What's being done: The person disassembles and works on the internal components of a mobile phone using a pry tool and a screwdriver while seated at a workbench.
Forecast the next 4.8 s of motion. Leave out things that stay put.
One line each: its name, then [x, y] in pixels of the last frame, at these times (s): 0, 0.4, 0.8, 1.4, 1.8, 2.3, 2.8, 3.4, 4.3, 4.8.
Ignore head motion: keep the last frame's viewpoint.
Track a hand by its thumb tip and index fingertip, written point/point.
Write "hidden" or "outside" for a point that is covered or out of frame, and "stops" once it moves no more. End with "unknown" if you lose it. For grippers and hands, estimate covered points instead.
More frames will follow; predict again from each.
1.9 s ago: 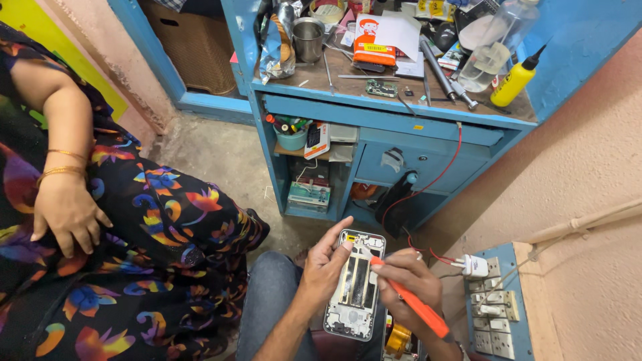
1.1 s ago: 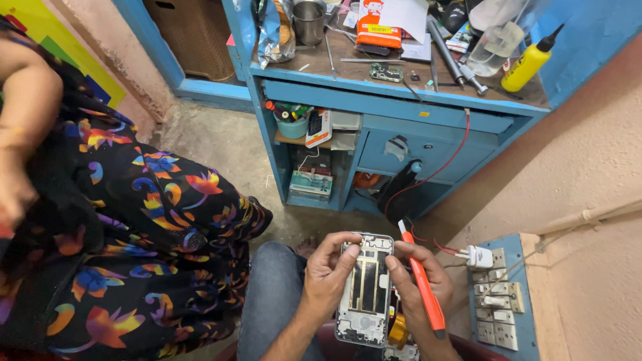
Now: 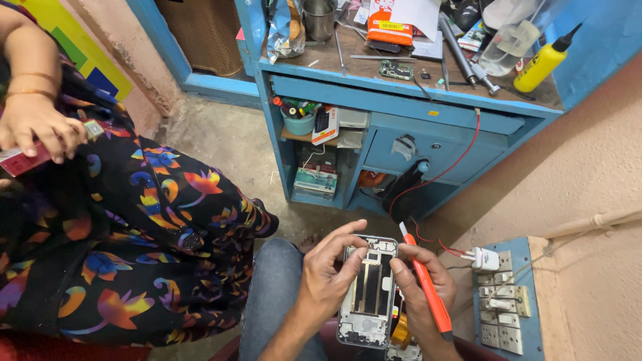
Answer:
opened phone frame: [369, 292] [369, 292] [373, 291] [370, 300] [368, 299] [368, 297] [369, 299] [367, 302] [365, 304] [371, 307]
orange utility knife: [426, 283] [426, 282] [415, 267] [397, 280] [397, 282] [398, 285] [391, 292] [384, 294] [386, 295] [387, 304]
left hand: [361, 252]/[363, 245] [356, 252]/[354, 233] [361, 260]/[360, 235] [361, 264]/[360, 242] [362, 265]/[361, 242] [363, 266]/[363, 244] [362, 266]/[362, 244] [359, 262]/[362, 248] [360, 264]/[362, 252] [360, 272]/[364, 256]
right hand: [397, 266]/[402, 249] [397, 265]/[401, 249] [383, 264]/[393, 238] [374, 259]/[376, 253] [372, 267]/[377, 256] [373, 264]/[379, 260] [369, 272]/[374, 266] [366, 279]/[368, 270] [366, 278]/[371, 272] [371, 288]/[375, 280]

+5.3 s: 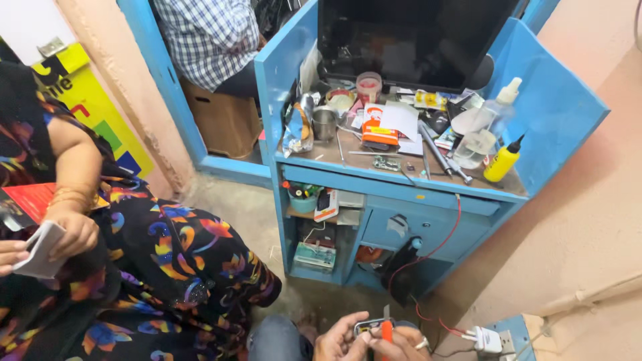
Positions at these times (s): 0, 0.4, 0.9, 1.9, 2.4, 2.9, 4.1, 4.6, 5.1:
opened phone frame: [375, 346] outside outside outside outside outside outside stops
orange utility knife: [387, 341] [401, 359] outside outside [419, 355] [415, 359] outside stops
left hand: [366, 326]/[365, 306] [373, 340]/[371, 311] [375, 346]/[374, 315] [365, 339]/[367, 316] [362, 331]/[367, 320] [360, 339]/[355, 320] [358, 352]/[360, 342] [358, 351]/[348, 333] [358, 349]/[358, 334]
right hand: [377, 340]/[373, 333] [377, 335]/[389, 329] [381, 339]/[392, 333] [379, 344]/[390, 336] [388, 342]/[404, 322] [385, 346]/[400, 326] [388, 358]/[409, 339] stops

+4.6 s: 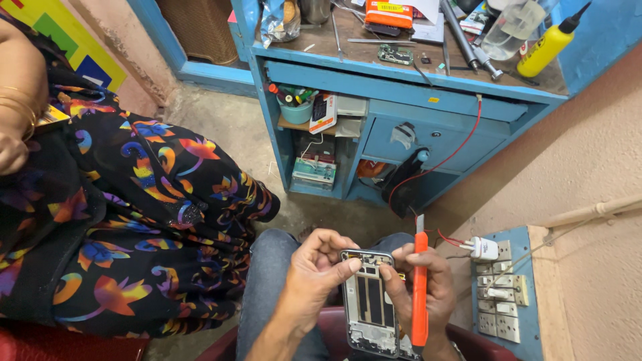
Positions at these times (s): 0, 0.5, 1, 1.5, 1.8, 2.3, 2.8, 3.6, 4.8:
opened phone frame: [370, 302] [368, 302] [366, 303] [364, 305] [363, 306] [366, 306] [365, 308] [361, 306] [356, 315]
orange utility knife: [420, 285] [417, 281] [398, 296] [389, 291] [390, 294] [391, 295] [393, 297] [381, 314] [443, 274]
left hand: [357, 265]/[345, 247] [356, 262]/[357, 247] [356, 265]/[357, 245] [361, 276]/[362, 248] [360, 275]/[361, 248] [357, 273]/[362, 249] [355, 273]/[361, 249] [346, 265]/[353, 248] [347, 268]/[354, 254]
right hand: [385, 274]/[410, 257] [385, 271]/[406, 253] [374, 272]/[384, 270] [364, 272]/[373, 269] [364, 274]/[374, 272] [364, 276]/[380, 274] [364, 275]/[379, 274] [359, 297]/[363, 292] [408, 264]/[401, 270]

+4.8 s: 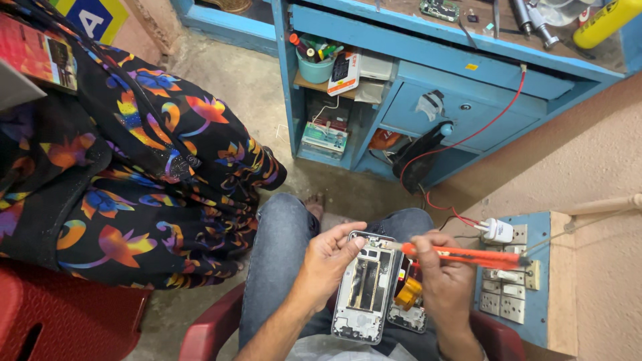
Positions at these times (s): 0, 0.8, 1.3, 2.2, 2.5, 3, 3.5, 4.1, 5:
orange utility knife: [461, 255] [376, 255] [387, 238] [395, 241] [399, 251] [373, 282] [367, 271] [394, 251] [367, 269]
right hand: [425, 241]/[417, 247] [380, 259]/[379, 243] [379, 253]/[381, 244] [377, 251]/[379, 244] [377, 254]/[381, 241] [376, 263]/[374, 246] [375, 266]/[373, 244] [381, 252]/[385, 237] [378, 262]/[373, 243]

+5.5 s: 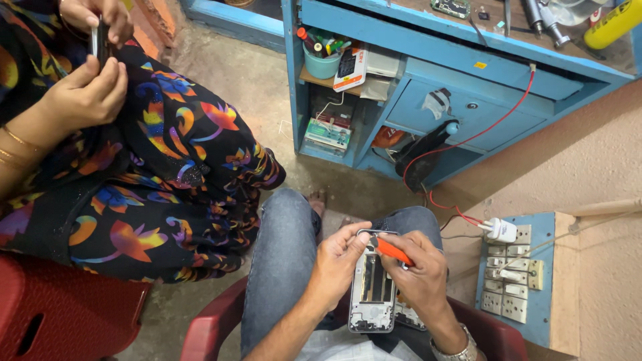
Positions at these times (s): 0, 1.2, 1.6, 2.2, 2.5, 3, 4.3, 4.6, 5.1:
orange utility knife: [393, 252] [416, 230] [409, 231] [409, 241] [406, 246] [390, 272] [384, 283] [382, 289] [370, 296]
left hand: [365, 238]/[372, 227] [375, 245]/[381, 239] [375, 246]/[380, 240] [368, 241]/[379, 235] [368, 241]/[378, 228] [371, 243]/[378, 228] [373, 246]/[380, 230] [372, 245]/[377, 228] [367, 247]/[371, 228]
right hand: [383, 255]/[384, 234] [392, 245]/[385, 243] [389, 245]/[382, 244] [387, 245]/[387, 242] [386, 246]/[388, 240] [383, 252]/[387, 242] [389, 257]/[387, 245] [389, 260]/[385, 243] [383, 266]/[378, 244]

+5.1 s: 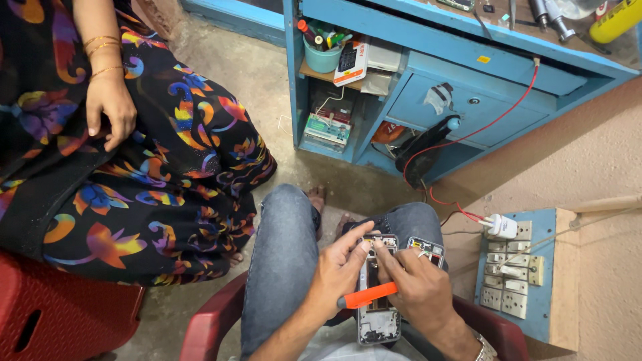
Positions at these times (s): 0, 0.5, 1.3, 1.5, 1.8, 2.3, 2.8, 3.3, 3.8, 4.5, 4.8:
opened phone frame: [378, 290] [380, 295] [378, 295] [378, 298] [378, 300] [379, 305] [376, 310] [368, 308] [367, 307] [343, 283] [339, 278]
orange utility knife: [369, 295] [368, 290] [423, 225] [406, 231] [408, 234] [410, 243] [433, 241] [432, 249] [437, 245] outside outside
left hand: [367, 245]/[371, 226] [369, 252]/[375, 235] [371, 256]/[378, 242] [372, 259]/[380, 245] [370, 260]/[379, 246] [372, 267]/[378, 250] [370, 269]/[377, 254] [360, 267]/[366, 252] [358, 265]/[363, 251] [330, 259]/[333, 245] [325, 263]/[326, 250]
right hand: [383, 264]/[378, 242] [381, 270]/[376, 249] [392, 253]/[395, 237] [385, 258]/[383, 245] [382, 261]/[381, 250] [384, 266]/[385, 253] [418, 250]/[406, 246] [429, 245]/[402, 236] [427, 251]/[406, 231] [525, 9]/[515, 6] outside

